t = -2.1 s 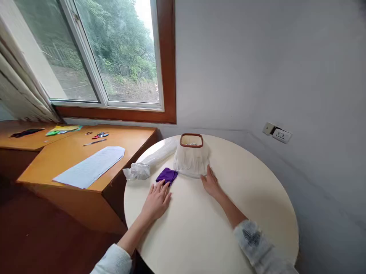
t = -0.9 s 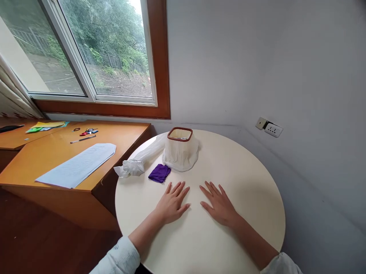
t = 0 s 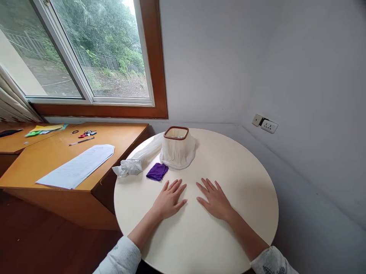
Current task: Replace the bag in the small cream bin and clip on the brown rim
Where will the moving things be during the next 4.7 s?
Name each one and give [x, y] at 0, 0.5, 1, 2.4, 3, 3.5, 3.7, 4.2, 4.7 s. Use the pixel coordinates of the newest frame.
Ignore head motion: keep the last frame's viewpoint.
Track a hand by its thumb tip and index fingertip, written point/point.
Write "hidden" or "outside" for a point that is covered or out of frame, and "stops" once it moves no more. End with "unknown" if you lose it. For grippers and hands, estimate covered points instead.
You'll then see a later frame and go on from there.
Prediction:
brown plastic rim: [176, 133] [176, 133] [176, 133] [174, 130] [176, 133] [178, 132] [180, 130] [181, 125] [179, 121]
small cream bin: [177, 145] [177, 145] [177, 145] [177, 145] [177, 145] [177, 145] [178, 144] [177, 137] [175, 134]

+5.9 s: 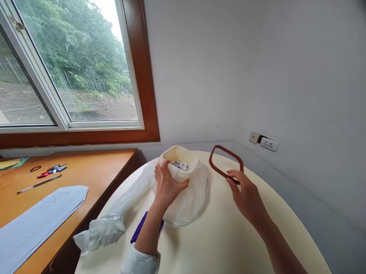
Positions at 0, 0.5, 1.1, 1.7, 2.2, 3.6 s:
brown plastic rim: [226, 164] [262, 219] [267, 228] [269, 233] stops
white bin bag with paper scraps: [184, 192] [202, 214] [206, 242] [197, 234] [198, 225] [204, 209]
small cream bin: [179, 178] [192, 190] [192, 216] [200, 225] stops
left hand: [185, 179]/[170, 161] [196, 193]/[176, 177] [201, 216]/[177, 200] [163, 200]/[161, 195] [169, 187]/[169, 186] [165, 108]/[179, 114]
right hand: [230, 178]/[227, 177] [271, 240]/[269, 244] [266, 244]/[258, 230] unknown

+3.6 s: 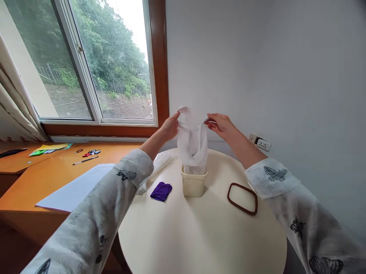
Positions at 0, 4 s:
white bin bag with paper scraps: [193, 145] [191, 203]
left hand: [180, 110]/[187, 114] [179, 198]/[187, 204]
right hand: [207, 115]/[210, 117] [225, 205]/[226, 209]

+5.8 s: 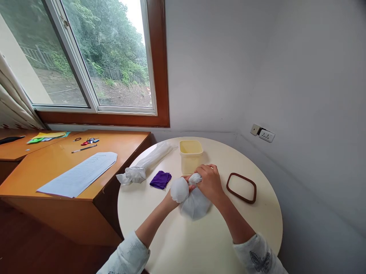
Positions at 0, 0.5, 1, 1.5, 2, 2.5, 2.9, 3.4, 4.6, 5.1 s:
white bin bag with paper scraps: [192, 197] [190, 185] [191, 182] [191, 186] [193, 194] [194, 194] [227, 154] [218, 151] stops
left hand: [194, 185]/[196, 178] [187, 181]/[186, 178] unknown
right hand: [200, 177]/[196, 177] [211, 171]/[207, 168] [189, 184]/[187, 185] [196, 179]/[194, 180] [197, 183]/[193, 178] [197, 185]/[194, 173] [229, 148]/[230, 143] [216, 156]/[215, 148] [200, 195]/[194, 187] [199, 194]/[194, 187]

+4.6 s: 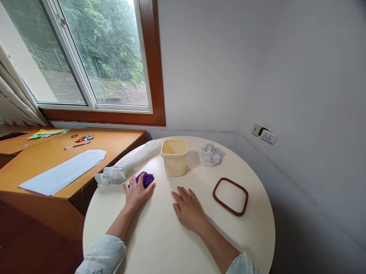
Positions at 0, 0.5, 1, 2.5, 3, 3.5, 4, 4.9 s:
small cream bin: [174, 157] [174, 157] [174, 157] [176, 159] [179, 167] [180, 172] [180, 173] [181, 177]
purple cloth: [144, 180] [146, 180] [146, 179] hidden [171, 166] [174, 168] [180, 162] [171, 188]
left hand: [153, 182]/[144, 173] [151, 183]/[146, 174] [148, 183]/[148, 181] [159, 153]/[163, 149] [166, 155]/[167, 147] [169, 155]/[178, 154] [169, 154]/[179, 154] [173, 157]/[182, 157]
right hand: [175, 203]/[173, 192] [175, 202]/[172, 193] [175, 203]/[171, 194] [185, 156]/[187, 150] [188, 175]/[192, 162] [177, 177]/[173, 175] [171, 176]/[168, 171] [175, 189]/[170, 191]

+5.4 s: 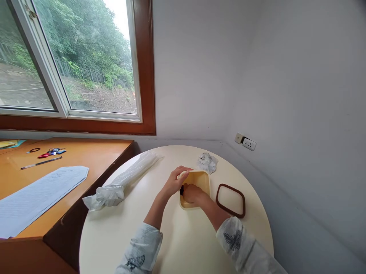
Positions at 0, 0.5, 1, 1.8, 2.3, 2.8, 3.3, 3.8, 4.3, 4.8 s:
purple cloth: [182, 190] [191, 200] [189, 191] [190, 202] [185, 195] [192, 195] [199, 206] [187, 197] [184, 204] [186, 204]
left hand: [189, 172]/[195, 170] [188, 169]/[193, 168] [193, 175]/[195, 165] [192, 174]/[198, 171] [191, 175]/[197, 173] [194, 176]/[200, 174] [195, 177]/[200, 175] [191, 172]/[193, 161] [189, 177]/[196, 167] [187, 179]/[193, 169]
right hand: [181, 193]/[183, 191] [200, 209]/[191, 201] [186, 192]/[186, 187] [192, 204]/[191, 213] [184, 198]/[183, 200] [194, 199]/[193, 203] [207, 215]/[195, 204] [194, 206]/[184, 193] [184, 210]/[180, 199] [184, 217]/[183, 208]

